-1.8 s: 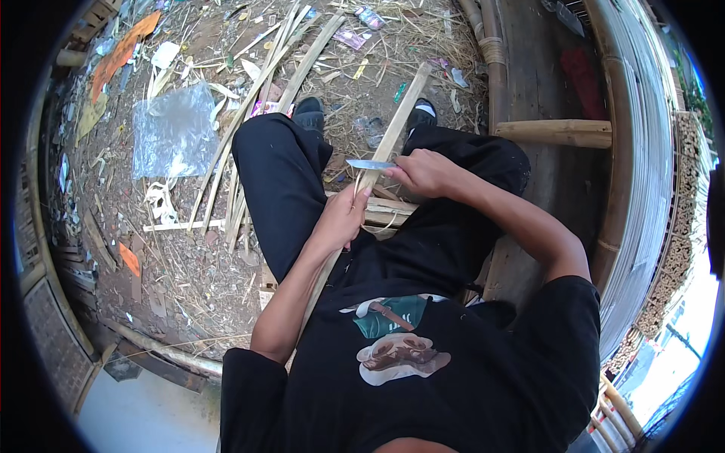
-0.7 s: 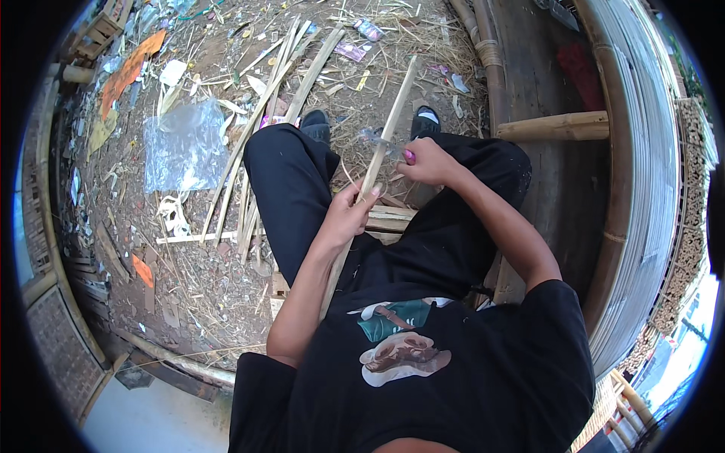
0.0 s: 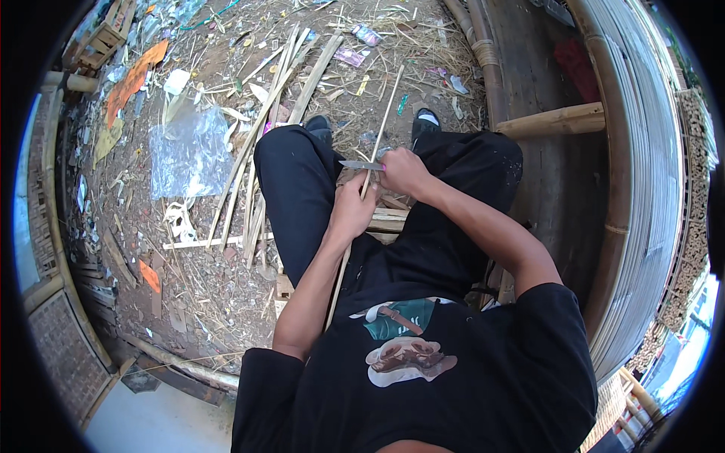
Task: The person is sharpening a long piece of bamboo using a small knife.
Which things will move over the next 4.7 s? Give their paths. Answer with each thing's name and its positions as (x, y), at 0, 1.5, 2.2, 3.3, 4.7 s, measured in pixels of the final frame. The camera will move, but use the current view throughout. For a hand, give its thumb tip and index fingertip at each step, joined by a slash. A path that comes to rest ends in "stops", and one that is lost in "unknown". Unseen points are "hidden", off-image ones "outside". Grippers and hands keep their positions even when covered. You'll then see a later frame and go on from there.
small knife with pink handle: (375, 166) (373, 171) (394, 125) (384, 145) (388, 115)
left hand: (375, 181)/(371, 173) (367, 185)/(368, 173) (366, 191)/(366, 178) (362, 195)/(364, 179) (354, 136)/(366, 143)
right hand: (382, 170)/(389, 168) (382, 174)/(388, 172) (400, 134)/(407, 136) (397, 149)/(401, 149) (366, 126)/(384, 140)

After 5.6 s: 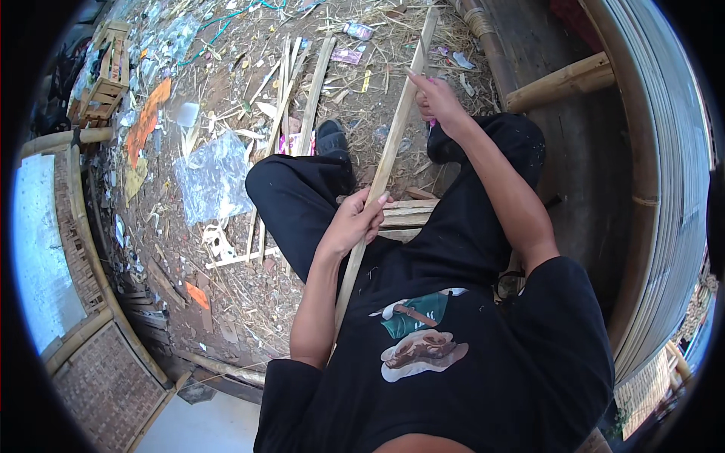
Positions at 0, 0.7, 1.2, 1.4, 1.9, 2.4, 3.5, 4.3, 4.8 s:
long flat bamboo strip: (379, 183) (370, 178) (373, 183) (372, 185) (364, 180) (368, 180) (371, 185) (349, 182) (358, 179)
small knife with pink handle: (428, 111) (379, 171) (393, 126) (378, 179) (378, 149) (381, 167) (378, 181) (357, 173) (365, 147)
left hand: (388, 194)/(395, 199) (382, 176)/(378, 174) (374, 179)/(374, 183) (374, 179)/(375, 180) (370, 178)/(369, 174) (376, 176)/(374, 170) (373, 180)/(372, 175) (356, 174)/(353, 170) (367, 175)/(362, 158)
right hand: (409, 74)/(420, 90) (389, 179)/(395, 173) (399, 142)/(404, 142) (389, 177)/(395, 174) (389, 153)/(394, 150) (391, 169)/(397, 166) (386, 191)/(387, 185) (364, 176)/(371, 171) (375, 153)/(379, 153)

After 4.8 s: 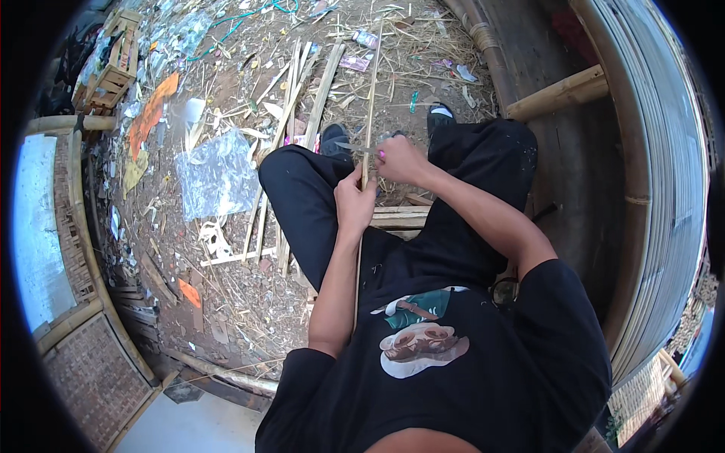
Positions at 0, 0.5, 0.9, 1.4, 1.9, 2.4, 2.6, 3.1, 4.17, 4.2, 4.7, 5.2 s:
long flat bamboo strip: (365, 179) (366, 184) (363, 177) (363, 164) (373, 167) (373, 171) (374, 176) (375, 175) (376, 180) (375, 177) (379, 181) (384, 176)
small knife with pink handle: (373, 149) (376, 152) (389, 135) (401, 113) (396, 126) (385, 156) (386, 163) (399, 119) (406, 118) (400, 131) (412, 104) (424, 93)
left hand: (374, 175)/(370, 159) (373, 181)/(368, 160) (372, 172)/(364, 149) (366, 157)/(370, 177) (382, 159)/(379, 159) (386, 165)/(379, 171) (383, 168)/(377, 176) (378, 173)/(373, 183) (380, 180)/(372, 188) (379, 181)/(372, 189) (384, 179)/(377, 187) (388, 166)/(395, 183)
right hand: (383, 156)/(386, 157) (386, 163)/(391, 161) (393, 152)/(403, 153) (404, 117)/(413, 118) (401, 131)/(409, 129) (392, 162)/(400, 158) (394, 163)/(398, 159) (410, 129)/(414, 127) (407, 152)/(412, 147) (408, 147)/(413, 142) (412, 125)/(418, 124) (400, 90)/(404, 110)

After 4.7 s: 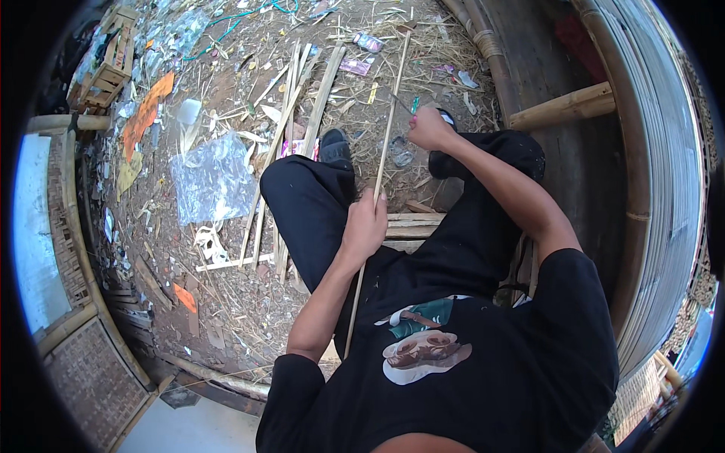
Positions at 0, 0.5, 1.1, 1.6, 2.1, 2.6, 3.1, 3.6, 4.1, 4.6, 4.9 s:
small knife with pink handle: (409, 112) (425, 102) (387, 171) (395, 150) (401, 173) (404, 175) (409, 141) (402, 180) (402, 161) (397, 167) (401, 173)
left hand: (382, 191)/(375, 197) (387, 178)/(394, 194) (386, 183)/(378, 193) (378, 197)/(371, 201) (385, 193)/(378, 196) (387, 196)/(377, 198) (379, 200)/(367, 202) (386, 203)/(378, 200) stops
right hand: (409, 133)/(415, 132) (400, 99)/(403, 119) (388, 173)/(406, 169) (394, 152)/(413, 152) (411, 181)/(417, 171) (415, 174)/(420, 170) (419, 140)/(426, 140) (415, 183)/(421, 181) (418, 168)/(422, 165) (414, 171)/(418, 166) (417, 180)/(419, 175)

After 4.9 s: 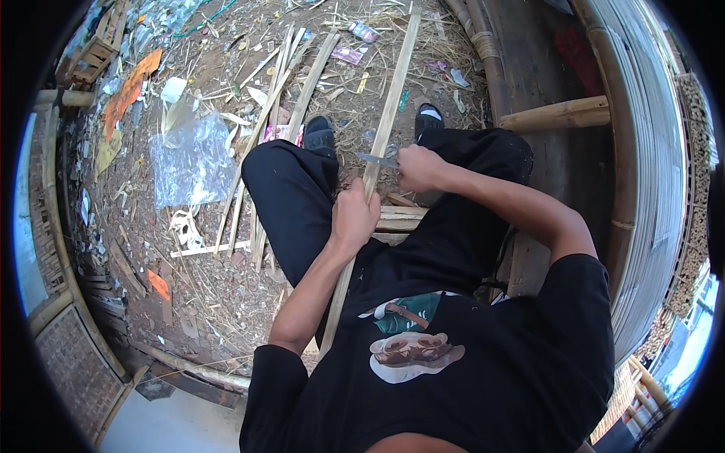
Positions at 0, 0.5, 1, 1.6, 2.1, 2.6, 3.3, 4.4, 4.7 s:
small knife with pink handle: (391, 163) (379, 159) (442, 84) (396, 112) (406, 65) (407, 78) (392, 114) (396, 90) (384, 114)
left hand: (372, 190)/(362, 191) (366, 188)/(354, 187) (380, 185)/(367, 192) (383, 159)/(379, 171) (388, 165)/(373, 176) (381, 177)/(371, 181) (377, 174)/(366, 176) (373, 177)/(362, 177) (369, 176)/(360, 174)
right hand: (406, 172)/(409, 167) (395, 165)/(398, 159) (429, 78)/(425, 86) (400, 107)/(407, 120) (407, 58)/(409, 65) (405, 71)/(408, 76) (393, 113)/(397, 126) (398, 86)/(401, 94) (384, 112)/(392, 121)

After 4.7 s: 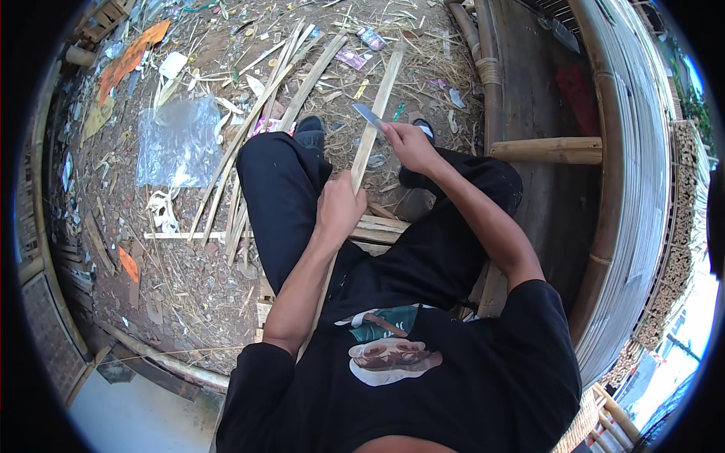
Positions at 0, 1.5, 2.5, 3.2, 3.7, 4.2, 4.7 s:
small knife with pink handle: (382, 127) (393, 133) (398, 121) (396, 116) (401, 109) (412, 95) (404, 114)
right hand: (382, 124)/(388, 135) (395, 127)/(394, 133) (400, 120)/(399, 127) (395, 116)/(396, 122) (407, 104)/(405, 108) (414, 89)/(412, 94) (404, 110)/(409, 125)

